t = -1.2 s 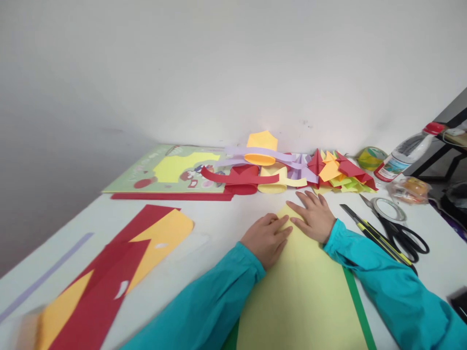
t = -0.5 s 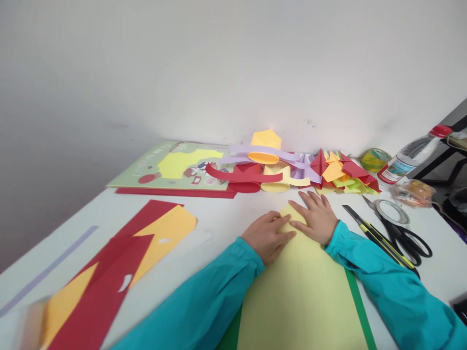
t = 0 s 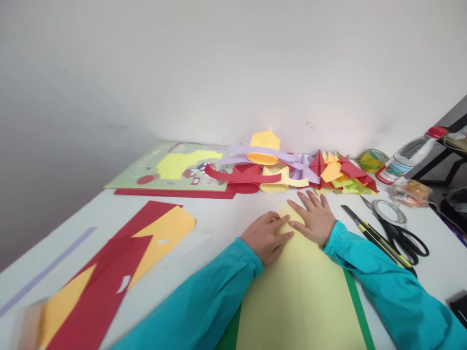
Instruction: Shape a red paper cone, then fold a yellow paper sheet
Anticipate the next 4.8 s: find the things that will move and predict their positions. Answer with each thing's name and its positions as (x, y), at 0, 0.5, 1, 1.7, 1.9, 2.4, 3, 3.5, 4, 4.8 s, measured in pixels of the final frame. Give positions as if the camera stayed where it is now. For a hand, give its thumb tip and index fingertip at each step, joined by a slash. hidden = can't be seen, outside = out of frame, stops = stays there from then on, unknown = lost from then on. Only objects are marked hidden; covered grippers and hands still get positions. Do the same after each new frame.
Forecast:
pale yellow paper sheet: (300, 284) (299, 282) (293, 293) (296, 283) (294, 278) (298, 268) (298, 271) (297, 272) stops
left hand: (285, 241)/(294, 235) (269, 225)/(263, 226) (273, 233)/(275, 225) (287, 225)/(294, 218) (285, 224)/(292, 219) (285, 225)/(294, 215) (284, 227)/(291, 216) (285, 227)/(292, 214) (285, 228)/(294, 210) (284, 227)/(295, 211)
right hand: (290, 222)/(289, 200) (293, 217)/(293, 195) (287, 256)/(289, 221) (293, 244)/(290, 236) (305, 226)/(297, 222) (294, 211)/(290, 203) (294, 213)/(291, 205) (295, 216)/(293, 206) (306, 222)/(302, 216) (332, 237)/(325, 240)

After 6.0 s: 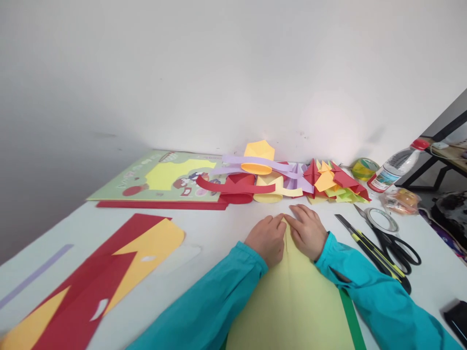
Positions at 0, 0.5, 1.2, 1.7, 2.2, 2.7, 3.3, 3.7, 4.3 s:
left hand: (280, 237)/(286, 225) (278, 235)/(284, 222) (276, 236)/(283, 222) (282, 237)/(283, 222) (280, 236)/(283, 221) (279, 236)/(283, 221) (276, 235)/(281, 226) (275, 236)/(281, 227) (259, 244)/(266, 240)
right hand: (293, 227)/(284, 215) (285, 233)/(282, 216) (279, 246)/(282, 216) (279, 245)/(282, 216) (279, 246)/(282, 216) (279, 245)/(282, 216) (281, 236)/(282, 213) (286, 231)/(282, 213) (283, 235)/(283, 214)

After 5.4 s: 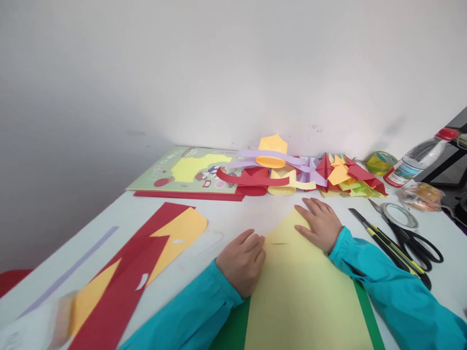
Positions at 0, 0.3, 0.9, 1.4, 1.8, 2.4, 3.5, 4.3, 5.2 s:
left hand: (268, 253)/(267, 251) (268, 257)/(260, 264) (288, 238)/(292, 228) (291, 229)/(295, 217) (290, 229)/(293, 219) (292, 231)/(295, 217) (271, 244)/(271, 244) (270, 232)/(269, 241) (297, 234)/(286, 215)

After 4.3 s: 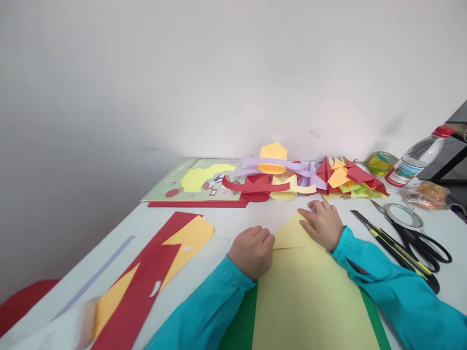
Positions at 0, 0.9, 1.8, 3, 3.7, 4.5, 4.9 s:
pale yellow paper sheet: (309, 286) (307, 286) (307, 284) (305, 275) stops
left hand: (272, 236)/(271, 245) (300, 237)/(288, 219) (316, 226)/(298, 236) (301, 210)/(289, 221) (308, 214)/(295, 226) (301, 201)/(302, 218) (304, 211)/(298, 219)
right hand: (301, 220)/(298, 210) (305, 221)/(302, 213) (304, 217)/(305, 219) (300, 225)/(309, 230) (303, 217)/(320, 231) (302, 218)/(306, 233) (305, 215)/(311, 229)

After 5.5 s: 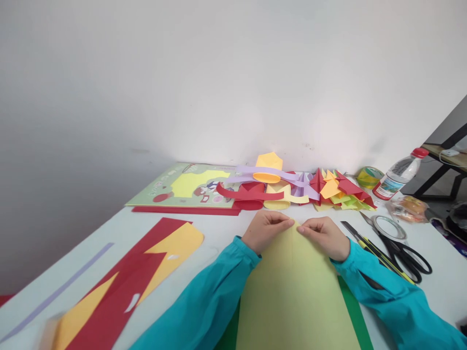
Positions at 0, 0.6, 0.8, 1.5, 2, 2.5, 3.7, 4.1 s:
pale yellow paper sheet: (293, 290) (291, 293) (291, 294) (289, 298) (288, 296) (295, 296) (294, 300) (297, 298)
left hand: (296, 221)/(293, 227) (299, 233)/(293, 237) (296, 228)/(292, 234) (299, 237)/(295, 240) (294, 230)/(291, 232) (288, 222)/(284, 223) (299, 235)/(295, 235) (299, 234)/(295, 237)
right hand: (296, 230)/(301, 241) (290, 240)/(302, 246) (295, 236)/(302, 243) (293, 246)/(299, 246) (300, 246)/(304, 246) (311, 246)/(314, 245) (303, 234)/(305, 244) (300, 238)/(305, 241)

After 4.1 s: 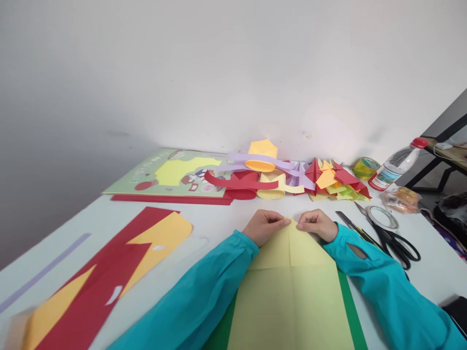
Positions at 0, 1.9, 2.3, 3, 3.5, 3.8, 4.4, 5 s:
pale yellow paper sheet: (290, 287) (303, 280) (297, 293) (295, 293) stops
left hand: (294, 224)/(290, 227) (277, 232)/(270, 235) (295, 232)/(286, 238) (298, 235)/(288, 240) (297, 234)/(288, 238) (297, 231)/(290, 236) (300, 236)/(289, 241) (297, 232)/(290, 240)

